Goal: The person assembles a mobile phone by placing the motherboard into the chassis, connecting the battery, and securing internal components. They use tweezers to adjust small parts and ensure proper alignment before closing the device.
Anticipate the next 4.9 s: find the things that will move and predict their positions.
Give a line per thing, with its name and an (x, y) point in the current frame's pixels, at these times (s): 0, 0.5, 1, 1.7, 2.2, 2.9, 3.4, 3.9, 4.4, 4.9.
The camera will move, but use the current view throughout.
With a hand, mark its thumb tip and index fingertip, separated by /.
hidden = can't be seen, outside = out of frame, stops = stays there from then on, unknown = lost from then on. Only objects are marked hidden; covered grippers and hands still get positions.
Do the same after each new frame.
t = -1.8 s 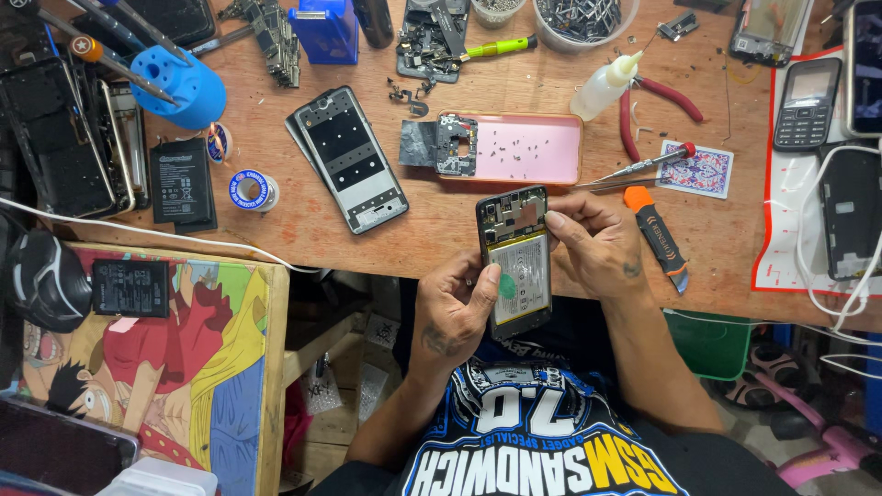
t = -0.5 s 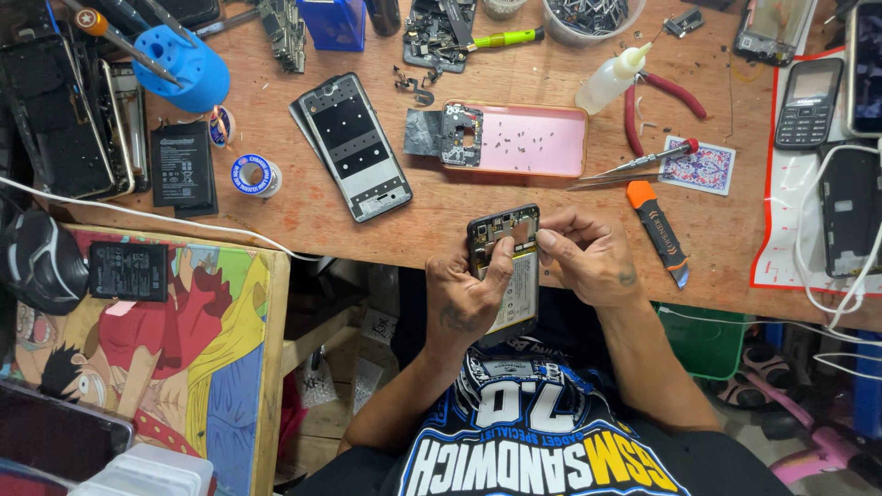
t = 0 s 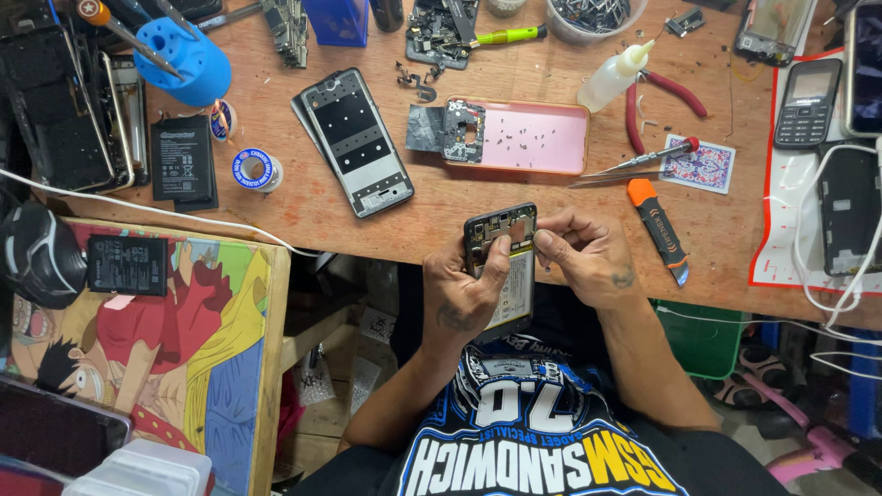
opened smartphone with silver battery: (503, 270) (502, 276) (505, 279) (511, 281) (506, 281) (502, 280) (502, 282) (514, 286) stops
left hand: (505, 242)/(510, 241) (499, 240)/(509, 239) (503, 246)/(514, 247) (509, 255)/(516, 255) (506, 252)/(511, 252) (501, 255)/(505, 258) (502, 257)/(505, 261) (513, 266)/(517, 270) stops
right hand: (541, 239)/(536, 231) (548, 242)/(535, 229) (548, 248)/(540, 235) (551, 251)/(548, 243) (551, 251)/(544, 242) (543, 251)/(537, 238) (543, 255)/(539, 241) (555, 264)/(558, 254) stops

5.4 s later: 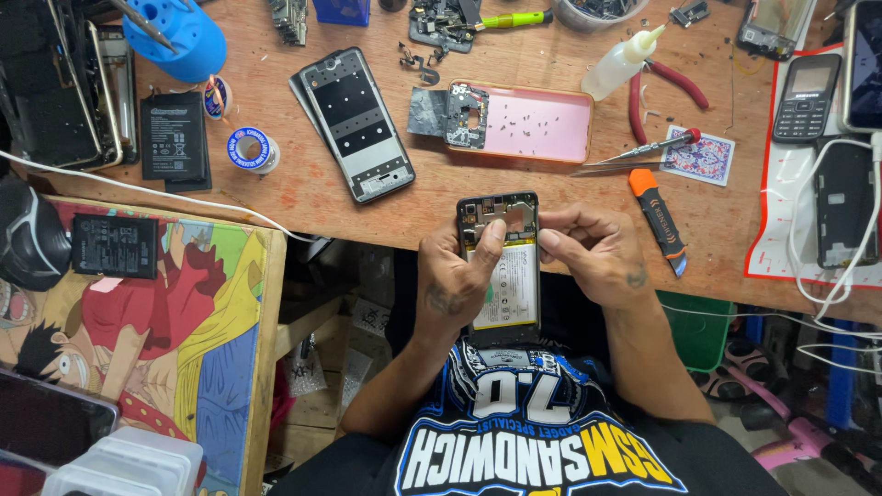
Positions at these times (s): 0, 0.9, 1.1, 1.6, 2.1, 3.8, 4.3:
opened smartphone with silver battery: (502, 267) (482, 223) (491, 221) (500, 210) (508, 197) hidden outside
left hand: (499, 226)/(512, 228) (471, 178)/(488, 184) (476, 182)/(491, 193) (492, 222)/(497, 223) (505, 238)/(508, 229) unknown
right hand: (548, 236)/(536, 221) (535, 275)/(524, 240) (530, 261)/(520, 235) (531, 252)/(523, 224) (547, 250)/(538, 215) (533, 243)/(537, 214) (534, 237)/(535, 210)

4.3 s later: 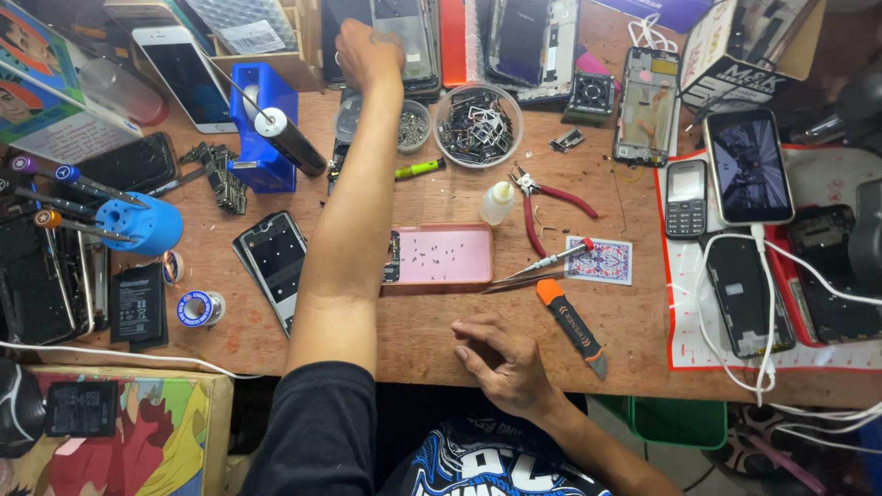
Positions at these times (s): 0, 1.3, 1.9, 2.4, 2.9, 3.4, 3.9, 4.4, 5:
phone midframe with orange tab: (646, 106) (646, 106) (646, 106) (646, 106) (645, 99) (649, 105) (643, 161) (523, 297) (490, 320)
left hand: (382, 19)/(365, 19) outside (460, 310)/(464, 305) (463, 316)/(469, 311) (464, 314)/(469, 309) (464, 312)/(469, 307) (465, 315)/(470, 309) (502, 336)/(507, 310) (457, 344)/(468, 324)
right hand: (459, 351)/(456, 326) (477, 333)/(475, 313) (516, 300)/(516, 284) (618, 157)/(660, 121) (590, 127)/(650, 96) (600, 119)/(678, 91) (604, 204)/(672, 170) (503, 348)/(560, 291) (512, 337)/(509, 295)

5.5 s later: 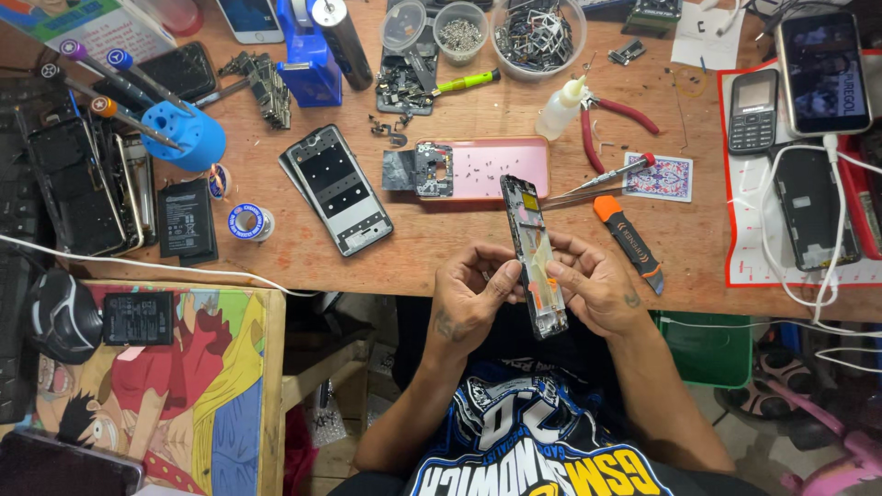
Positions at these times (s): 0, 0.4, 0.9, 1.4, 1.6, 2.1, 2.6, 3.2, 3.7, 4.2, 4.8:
phone midframe with orange tab: (533, 256) (522, 252) (495, 264) (494, 263) (493, 263) (499, 264) (500, 263) (501, 263) (504, 264) (501, 263) (494, 266)
metal tweezers: (582, 198) (582, 198) (582, 198) (572, 203) (575, 200) (595, 250) (580, 244) (577, 249) (585, 255) (575, 264) (560, 263)
left hand: (513, 265)/(516, 259) (505, 270)/(508, 260) (496, 283)/(486, 222) (489, 276)/(493, 226) (488, 277)/(491, 227) (503, 276)/(489, 222) (508, 276)/(489, 218) (513, 276)/(489, 217) (528, 282)/(486, 216) (517, 278)/(485, 221) (501, 285)/(490, 225)
right hand: (554, 265)/(539, 236) (539, 267)/(531, 230) (548, 260)/(551, 229) (576, 207)/(579, 195) (586, 204)/(587, 197) (601, 262)/(581, 227) (553, 251)/(566, 239) (551, 254)/(564, 242) (549, 257)/(565, 248) (547, 262)/(562, 252) (539, 267)/(548, 257)

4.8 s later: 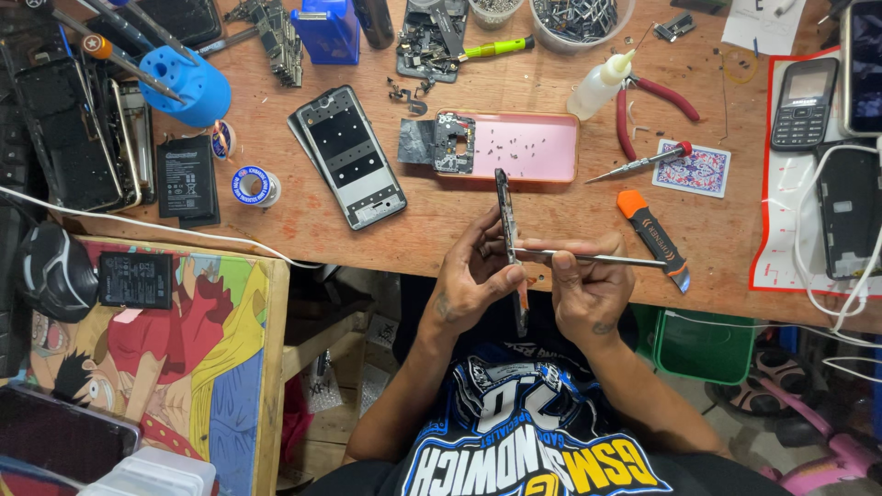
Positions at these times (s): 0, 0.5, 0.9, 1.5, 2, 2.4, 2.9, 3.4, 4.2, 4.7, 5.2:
phone midframe with orange tab: (511, 252) (505, 256) (503, 252) (502, 253) (503, 256) (503, 257) (504, 258) (507, 261) (511, 270) stops
metal tweezers: (590, 258) (587, 248) (595, 243) (594, 239) (601, 242) (604, 246) (596, 249) (593, 250) (602, 240) (598, 240) (586, 236)
left hand: (517, 272)/(508, 207) (474, 260)/(525, 238) (493, 263)/(500, 205) (501, 267)/(505, 205) (509, 270)/(501, 207) (516, 271)/(500, 207) (511, 270)/(504, 212) (510, 274)/(509, 220) (522, 283)/(519, 230) stops
right hand: (559, 256)/(568, 246) (557, 247)/(573, 238) (569, 245)/(576, 235) (565, 239)/(573, 229) (567, 240)/(575, 232) (570, 245)/(580, 234) (563, 250)/(574, 237) (566, 252)/(571, 239) (576, 248)/(583, 238) stops

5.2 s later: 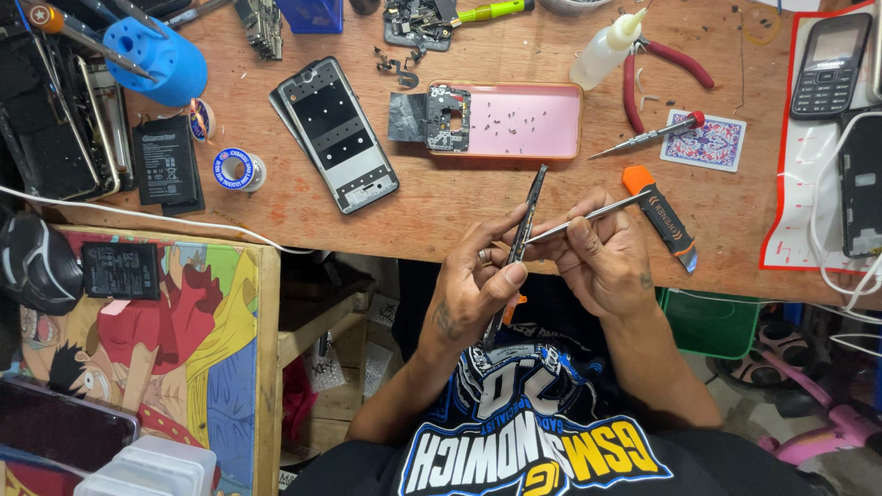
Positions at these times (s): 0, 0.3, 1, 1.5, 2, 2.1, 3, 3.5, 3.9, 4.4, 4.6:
phone midframe with orange tab: (515, 255) (514, 256) (509, 251) (504, 246) (499, 248) (499, 245) (510, 247) (514, 252) (517, 255) (521, 255) (524, 256)
metal tweezers: (588, 216) (596, 223) (617, 250) (624, 247) (630, 251) (630, 255) (595, 286) (571, 312) (577, 311) (600, 283) (606, 274)
left hand: (518, 270)/(521, 211) (517, 271)/(521, 210) (531, 277)/(498, 196) (534, 274)/(486, 187) (542, 276)/(473, 183) (546, 274)/(472, 182) (533, 270)/(498, 195) (529, 273)/(501, 198) (529, 278)/(503, 198) (528, 276)/(519, 201) (524, 279)/(529, 209)
right hand: (582, 225)/(576, 214) (587, 230)/(581, 219) (587, 249)/(593, 238) (592, 244)/(597, 237) (585, 245)/(598, 238) (579, 247)/(597, 239) (564, 281)/(588, 267) (528, 296)/(560, 286) (544, 297)/(571, 284) (573, 280)/(593, 264) (583, 271)/(597, 257)

